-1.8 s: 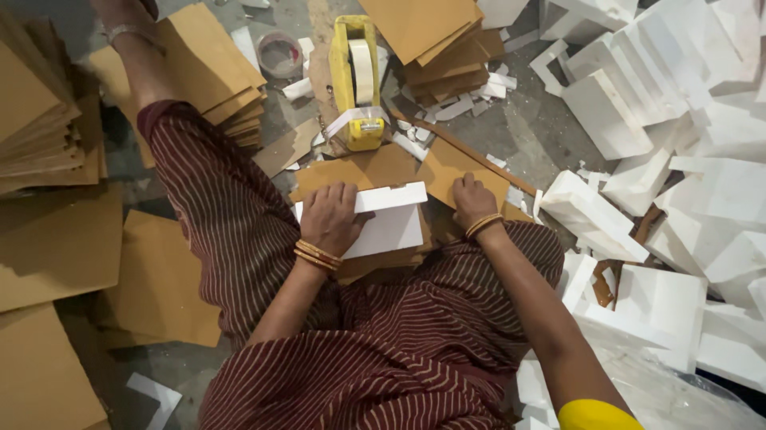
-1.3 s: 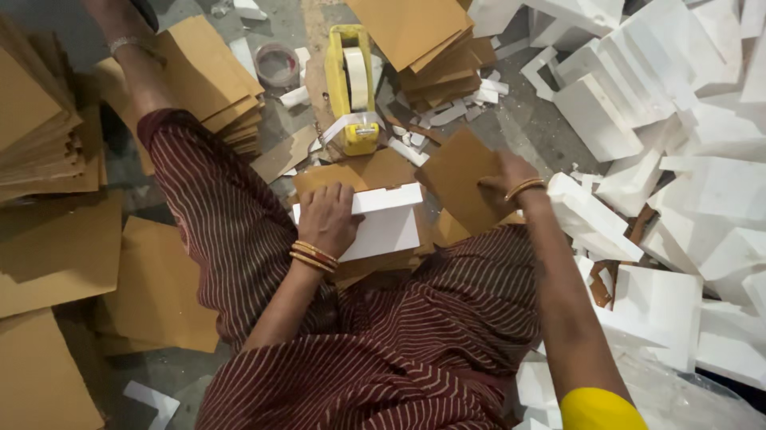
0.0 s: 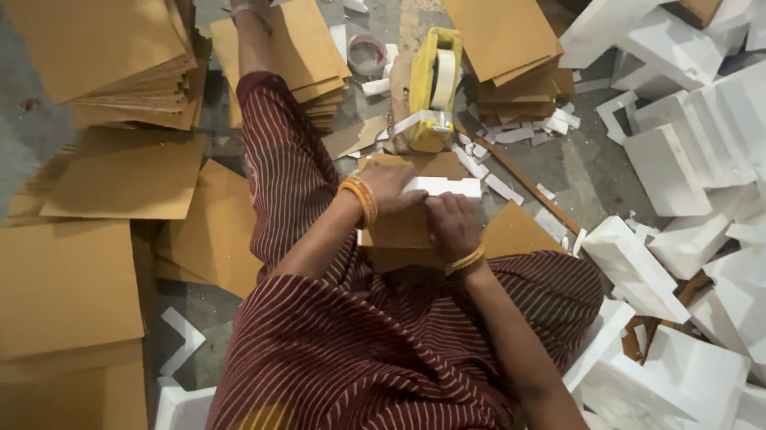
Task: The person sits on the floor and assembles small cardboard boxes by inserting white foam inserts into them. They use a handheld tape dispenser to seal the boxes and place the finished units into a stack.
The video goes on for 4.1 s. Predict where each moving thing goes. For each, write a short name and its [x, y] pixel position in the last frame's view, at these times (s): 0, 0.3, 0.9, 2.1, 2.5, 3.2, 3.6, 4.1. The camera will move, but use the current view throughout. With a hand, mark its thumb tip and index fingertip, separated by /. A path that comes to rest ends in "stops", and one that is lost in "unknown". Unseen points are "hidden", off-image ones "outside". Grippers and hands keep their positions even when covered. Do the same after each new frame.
white L-shaped foam piece: [431, 188] [427, 187] [427, 193] [422, 187] [413, 169] stops
brown cardboard liner sheet: [405, 225] [409, 226] [422, 226] [414, 217] [417, 203] stops
brown cardboard backing sheet: [425, 171] [422, 171] [428, 173] [419, 169] [422, 154] stops
left hand: [422, 193]/[405, 180] [403, 204]/[409, 180] [411, 202]/[415, 179] [381, 199]/[375, 173] [394, 174]/[397, 158] [407, 187]/[405, 158] [405, 183]/[405, 156] [402, 178]/[404, 158]
right hand: [430, 213]/[429, 203] [431, 213]/[433, 199] [429, 217]/[484, 170] [434, 201]/[481, 172] [422, 183]/[459, 151] [453, 114]/[449, 122] [450, 185]/[448, 189] [453, 193]/[462, 186]

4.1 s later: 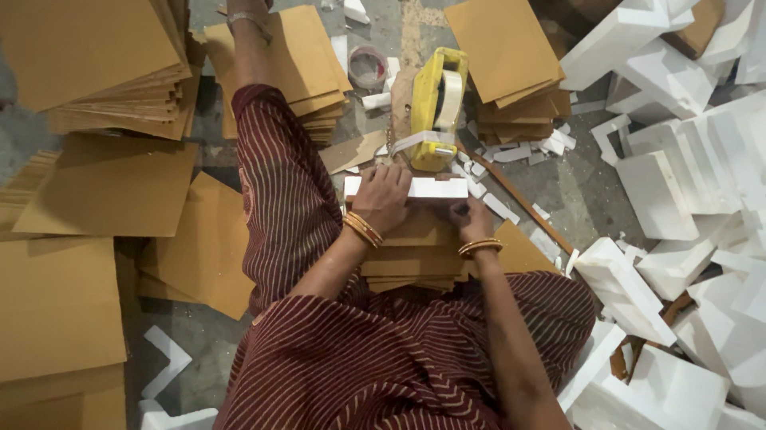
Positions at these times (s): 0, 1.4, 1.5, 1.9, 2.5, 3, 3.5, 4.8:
white L-shaped foam piece: [414, 188] [427, 191] [432, 198] [446, 199] [474, 195] [476, 196] [463, 189] [442, 190]
brown cardboard liner sheet: [419, 225] [422, 231] [423, 233] [436, 232] [464, 225] [470, 226] [456, 227] [450, 232]
brown cardboard backing sheet: [425, 176] hidden hidden [448, 181] [476, 182] [476, 182] hidden hidden
left hand: [403, 198]/[406, 178] [412, 201]/[419, 186] [406, 197]/[417, 183] [395, 203]/[406, 181] [425, 198]/[430, 176] [430, 204]/[430, 178] [422, 203]/[424, 176] [414, 205]/[413, 177]
right hand: [449, 214]/[458, 207] [450, 210]/[453, 181] [461, 218]/[462, 188] [478, 154]/[474, 148] [434, 215]/[430, 210] [427, 225]/[422, 225] [440, 163]/[441, 171] [439, 210]/[441, 173]

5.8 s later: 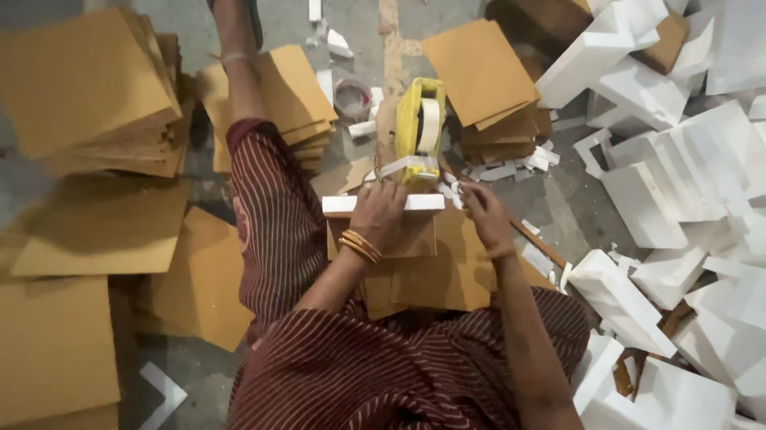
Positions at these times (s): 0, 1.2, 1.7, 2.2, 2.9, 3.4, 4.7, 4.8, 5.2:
white L-shaped foam piece: [389, 204] [389, 198] [387, 197] [399, 202] [443, 215] [442, 215] [452, 210] [449, 211] [452, 219]
brown cardboard liner sheet: [401, 235] [407, 231] [404, 229] [403, 233] [429, 243] [433, 245] [446, 246] [444, 246] [444, 252]
left hand: [401, 207]/[402, 184] [401, 207]/[401, 191] [397, 203]/[402, 192] [410, 206]/[413, 196] [385, 209]/[392, 199] [392, 221]/[394, 202] [403, 226]/[412, 197] [402, 223]/[412, 199] [402, 222]/[410, 203]
right hand: [464, 192]/[460, 186] [437, 209]/[440, 195] [430, 179]/[424, 186] [435, 196]/[431, 190] [478, 238]/[481, 213] [432, 154]/[429, 156] [432, 185]/[431, 195] [430, 184]/[428, 188] [434, 207]/[434, 201]

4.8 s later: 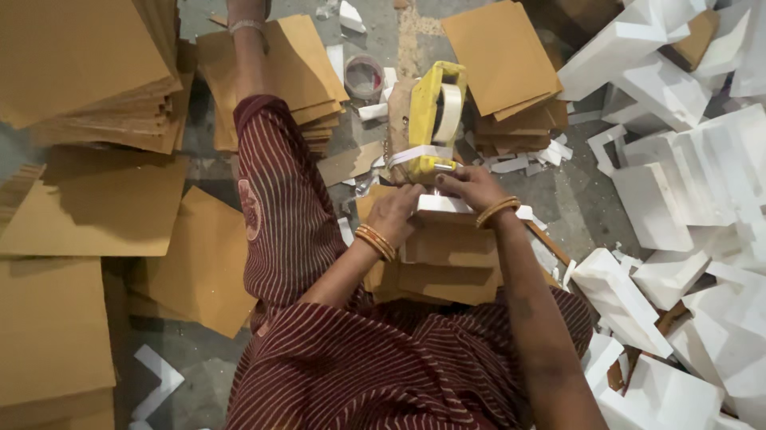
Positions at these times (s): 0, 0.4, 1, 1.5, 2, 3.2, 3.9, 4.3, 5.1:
white L-shaped foam piece: [457, 205] [458, 213] [455, 214] [450, 222] [519, 190] hidden hidden hidden hidden
brown cardboard liner sheet: [450, 241] [450, 247] [443, 247] [434, 255] [554, 211] hidden hidden hidden hidden
white L-shaped foam piece: [622, 300] [622, 300] [622, 300] [622, 300] [622, 300] [642, 249] [438, 241] [415, 227] [419, 225]
brown cardboard liner sheet: hidden hidden hidden hidden hidden [523, 264] [523, 264] [523, 264] [497, 263]
brown cardboard backing sheet: hidden hidden hidden hidden [453, 249] [453, 249] [453, 249] [415, 266] [427, 266]
left hand: [409, 216]/[420, 192] [408, 215]/[418, 196] [415, 224]/[421, 194] [417, 228]/[424, 194] [399, 222]/[389, 198] [427, 237]/[429, 200] [434, 235]/[433, 214] [402, 218]/[411, 196] [410, 219]/[410, 194]
right hand: [439, 177]/[436, 180] [440, 199]/[440, 193] [463, 231]/[465, 211] [457, 243]/[457, 212] [548, 234]/[560, 245] [607, 285]/[637, 276] [412, 279]/[422, 243] [464, 238]/[473, 219] [505, 279]/[528, 246]

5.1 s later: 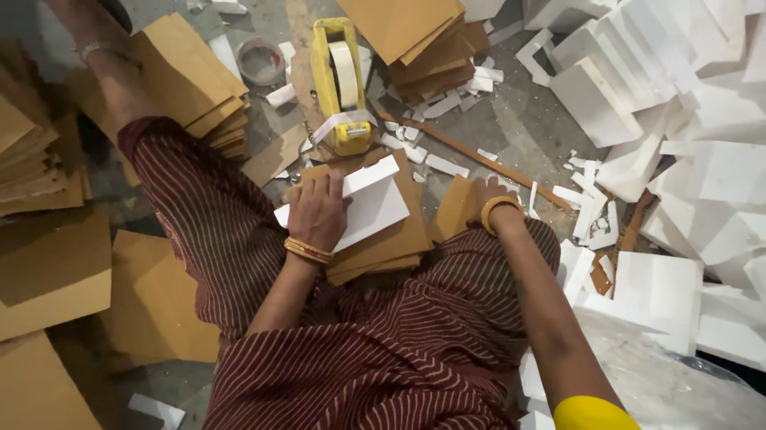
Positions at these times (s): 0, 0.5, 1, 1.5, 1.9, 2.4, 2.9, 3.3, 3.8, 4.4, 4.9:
white L-shaped foam piece: [361, 201] [360, 201] [360, 200] [361, 201] [361, 200] [357, 200] [359, 168] [359, 173] [358, 174] [354, 172] [340, 172]
brown cardboard liner sheet: [457, 209] [490, 154] [456, 165] [458, 165] [452, 171] [453, 133] [355, 218] [369, 210] [367, 210] [358, 210] [346, 208]
brown cardboard backing sheet: [381, 239] [380, 241] [381, 238] [379, 238] [381, 238] [375, 239] [374, 192] [373, 155] [370, 155] [350, 159] [341, 159]
flat brown cardboard sheet: hidden hidden [458, 202] [453, 178] stops
left hand: [349, 198]/[338, 174] [348, 199]/[337, 174] [349, 199]/[338, 174] [349, 200]/[339, 173] [350, 199]/[338, 173] [344, 196]/[337, 173] [352, 182]/[349, 157] [357, 194]/[345, 166] [343, 189]/[347, 166] [332, 196]/[300, 175] [309, 197]/[300, 168]
right hand: [469, 222]/[482, 183] [513, 150]/[519, 145] [467, 181]/[482, 146] [474, 165]/[481, 127] [465, 193]/[459, 180] [473, 164]/[470, 146] [361, 249]/[365, 211] [352, 240]/[343, 214] [376, 191]/[383, 151] [387, 188]/[390, 152] [363, 181]/[371, 155]

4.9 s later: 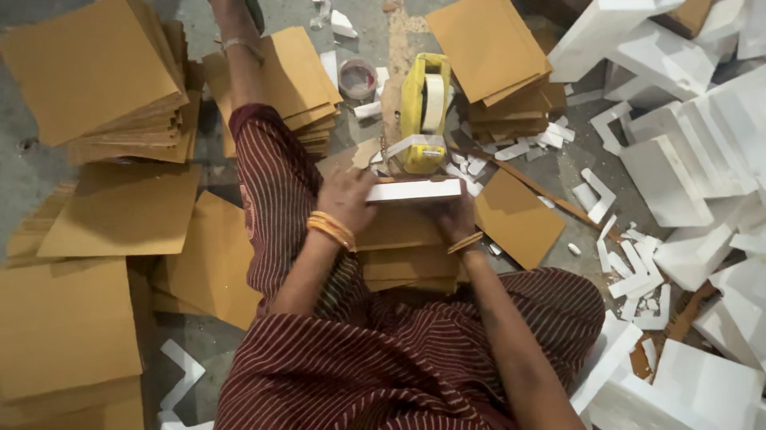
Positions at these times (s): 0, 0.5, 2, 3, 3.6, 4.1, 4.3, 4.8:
white L-shaped foam piece: [405, 190] [406, 186] [411, 187] [418, 199] [432, 198] [439, 198] [458, 192] [461, 191]
brown cardboard liner sheet: [405, 225] [413, 219] [422, 219] [414, 238] [424, 234] [430, 231] [438, 226] [455, 225]
left hand: [371, 206]/[371, 178] [397, 192]/[398, 174] [398, 195]/[404, 176] [418, 206]/[421, 191] [386, 206]/[389, 184] [392, 207]/[397, 182] [406, 201]/[408, 178] [421, 200]/[417, 179]
right hand: [424, 204]/[438, 181] [462, 155]/[457, 146] [439, 165]/[436, 173] [443, 225]/[444, 193] [474, 200]/[470, 183] [443, 146]/[439, 149] [431, 206]/[426, 204] [423, 212]/[419, 208]

